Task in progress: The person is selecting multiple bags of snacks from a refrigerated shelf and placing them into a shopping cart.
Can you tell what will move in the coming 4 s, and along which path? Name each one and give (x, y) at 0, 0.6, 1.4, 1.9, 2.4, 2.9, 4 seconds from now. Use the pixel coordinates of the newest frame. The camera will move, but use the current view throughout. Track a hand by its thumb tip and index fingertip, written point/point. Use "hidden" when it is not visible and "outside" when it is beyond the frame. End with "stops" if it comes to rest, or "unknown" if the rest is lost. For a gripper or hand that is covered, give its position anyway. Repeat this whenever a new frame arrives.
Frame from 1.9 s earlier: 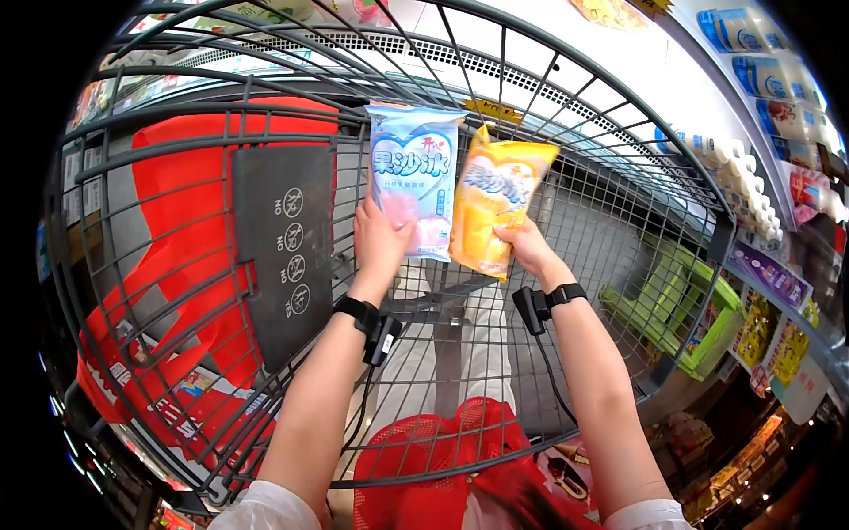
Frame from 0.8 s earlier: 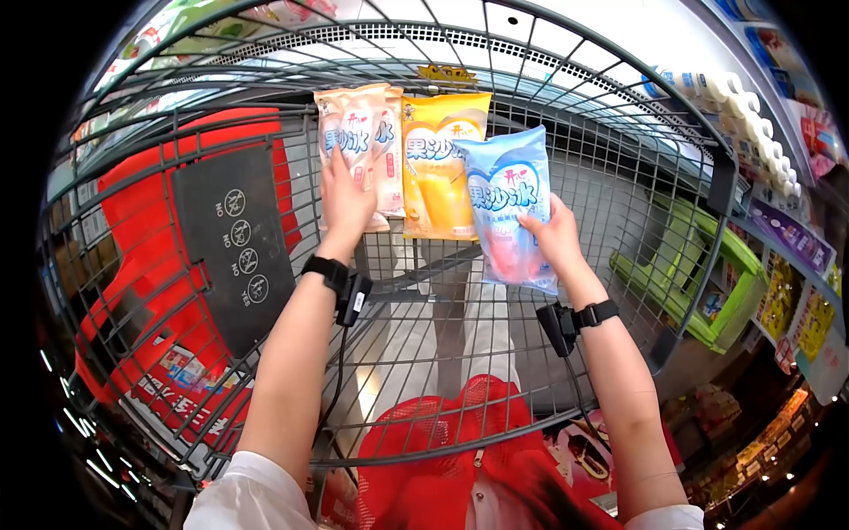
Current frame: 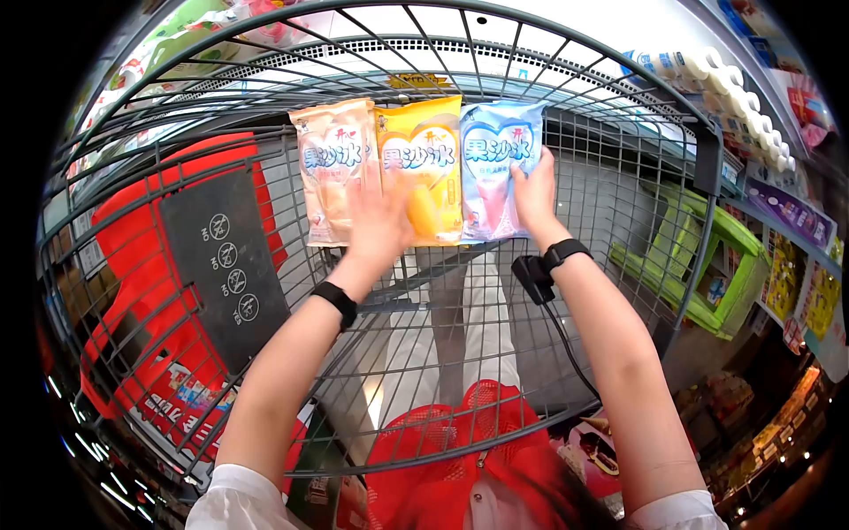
blue slush snack bag: (499, 170) (495, 168) (495, 132) stops
yellow slush snack bag: (421, 170) (418, 156) (408, 135) stops
left hand: (399, 220)/(380, 164) (407, 217)/(436, 170) (306, 372)/(285, 293) (442, 515)/(405, 485) (667, 527)/(687, 497) (811, 391)/(833, 314) unknown
right hand: (514, 162)/(540, 141) (468, 192)/(485, 139) (682, 393)/(703, 362) (586, 430)/(578, 431) (670, 437)/(661, 430) (679, 419)/(668, 418) unknown

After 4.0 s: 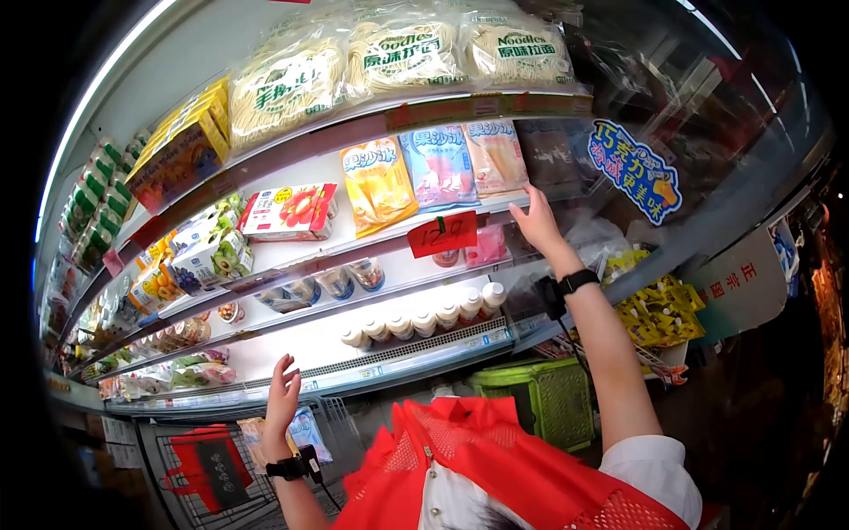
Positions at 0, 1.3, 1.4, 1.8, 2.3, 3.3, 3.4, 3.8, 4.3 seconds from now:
peach slush snack bag: (496, 156) (463, 265) (449, 286) (418, 329) (365, 453) outside outside (241, 515) (249, 479)
left hand: (298, 374)/(288, 352) (446, 275)/(448, 272) (450, 282)/(454, 278) (393, 320)/(404, 323) (371, 499)/(363, 483) outside outside (227, 528)/(234, 523) (242, 490)/(249, 488)
right hand: (512, 201)/(526, 181) (489, 273)/(488, 244) (477, 296)/(477, 268) (441, 307)/(436, 313) (376, 439)/(370, 443) outside outside (253, 485)/(255, 486) (259, 482)/(262, 472)

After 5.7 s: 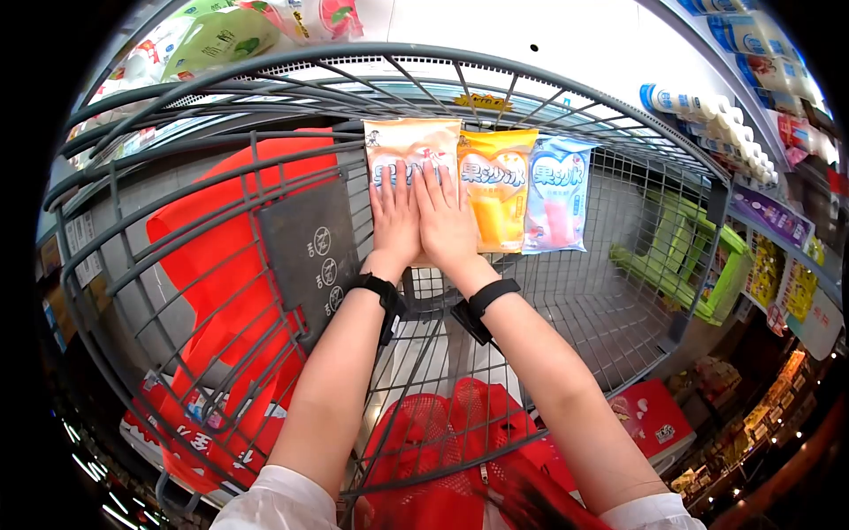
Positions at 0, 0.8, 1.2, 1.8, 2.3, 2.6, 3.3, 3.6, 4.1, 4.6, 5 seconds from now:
peach slush snack bag: (413, 189) (385, 201) stops
blue slush snack bag: hidden hidden hidden hidden hidden hidden hidden hidden hidden (833, 368) (707, 501)
left hand: (428, 212)/(413, 167) (467, 281)/(449, 242) (605, 421)/(607, 383) (766, 358)/(771, 315) unknown
right hand: (423, 206)/(420, 171) (672, 307)/(688, 273) (702, 432)/(704, 421) (769, 388)/(767, 376) (809, 313)/(807, 302) unknown

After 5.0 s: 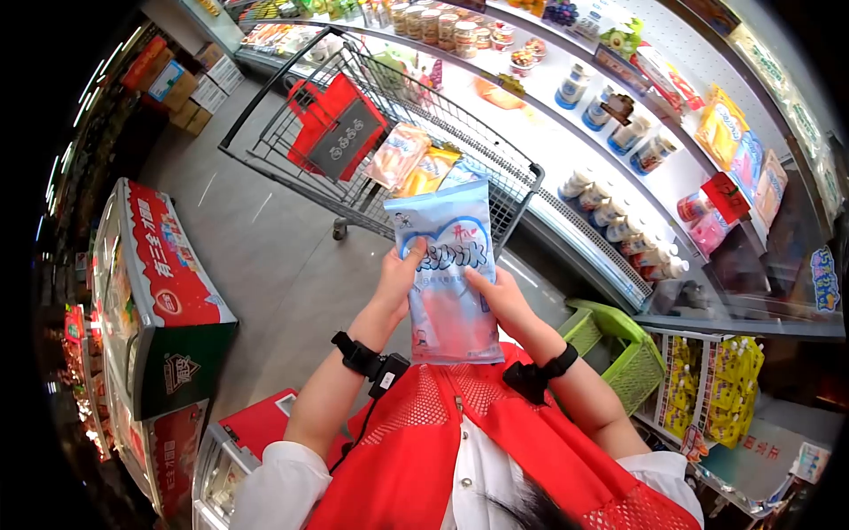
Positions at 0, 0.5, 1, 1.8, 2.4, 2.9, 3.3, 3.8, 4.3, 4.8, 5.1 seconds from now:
blue slush snack bag: (448, 273) (453, 240) (467, 187) (476, 172) (476, 179) (468, 173) stops
left hand: (423, 235)/(433, 234) (435, 247)/(443, 253) (449, 193)/(455, 197) (453, 190)/(477, 172) (454, 203)/(478, 183) (439, 186)/(450, 166) (498, 226)/(509, 197) (592, 211)/(605, 191) (689, 136)/(695, 123) (724, 122)/(716, 100) (730, 131)/(720, 120)
right hand: (466, 270)/(462, 265) (466, 238)/(457, 241) (471, 198)/(468, 197) (482, 184)/(494, 173) (474, 177)/(490, 167) (518, 194)/(518, 194) (632, 392)/(631, 392) (613, 417)/(610, 419) (696, 320)/(694, 325) (752, 233)/(752, 230) (741, 232)/(740, 226)

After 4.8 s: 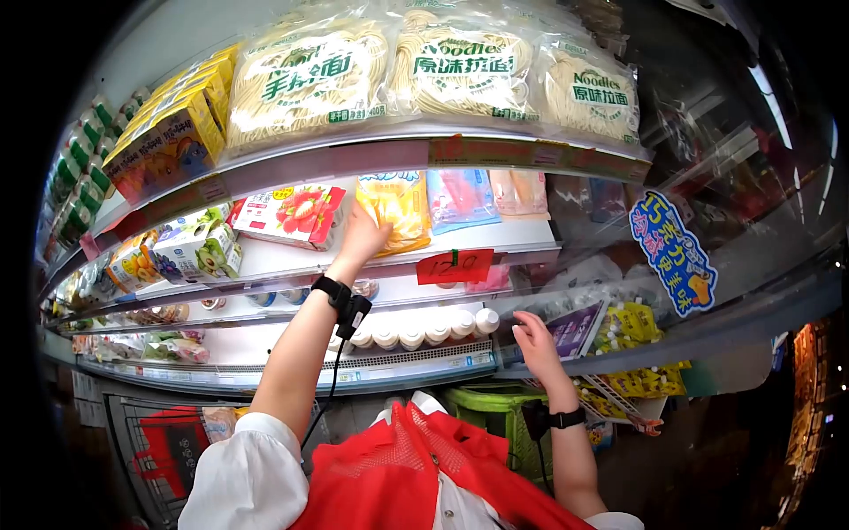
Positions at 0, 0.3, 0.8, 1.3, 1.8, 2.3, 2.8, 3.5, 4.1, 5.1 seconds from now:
yellow slush snack bag: (395, 211) (403, 224) (426, 266) (387, 421) outside outside outside outside (220, 470) (254, 438)
left hand: (387, 215)/(359, 194) (399, 221)/(381, 215) (412, 284)/(406, 259) (362, 428)/(374, 412) outside outside outside outside (228, 490)/(231, 484) (267, 462)/(261, 444)
right hand: (514, 326)/(516, 312) (503, 329)/(500, 315) (492, 316)/(488, 287) (420, 376)/(410, 364) (370, 525)/(354, 521) outside outside outside (244, 486)/(244, 476) (271, 452)/(260, 428)

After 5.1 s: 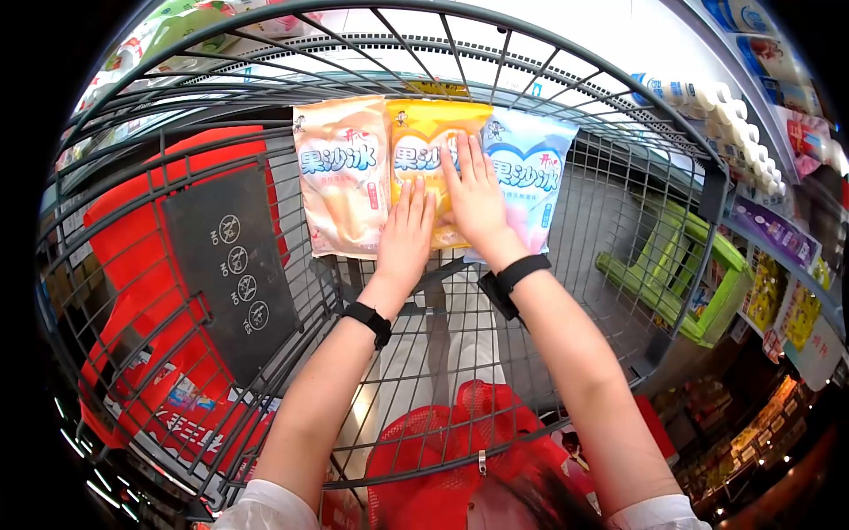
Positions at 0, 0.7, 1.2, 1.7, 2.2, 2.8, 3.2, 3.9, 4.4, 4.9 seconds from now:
yellow slush snack bag: (435, 172) (708, 153) stops
left hand: (423, 236)/(429, 190) (468, 250)/(466, 232) unknown
right hand: (448, 210)/(448, 147) (487, 200)/(482, 160) (610, 477)/(643, 456) (626, 490)/(649, 480) (688, 482)/(702, 470) (772, 395)/(778, 380) unknown

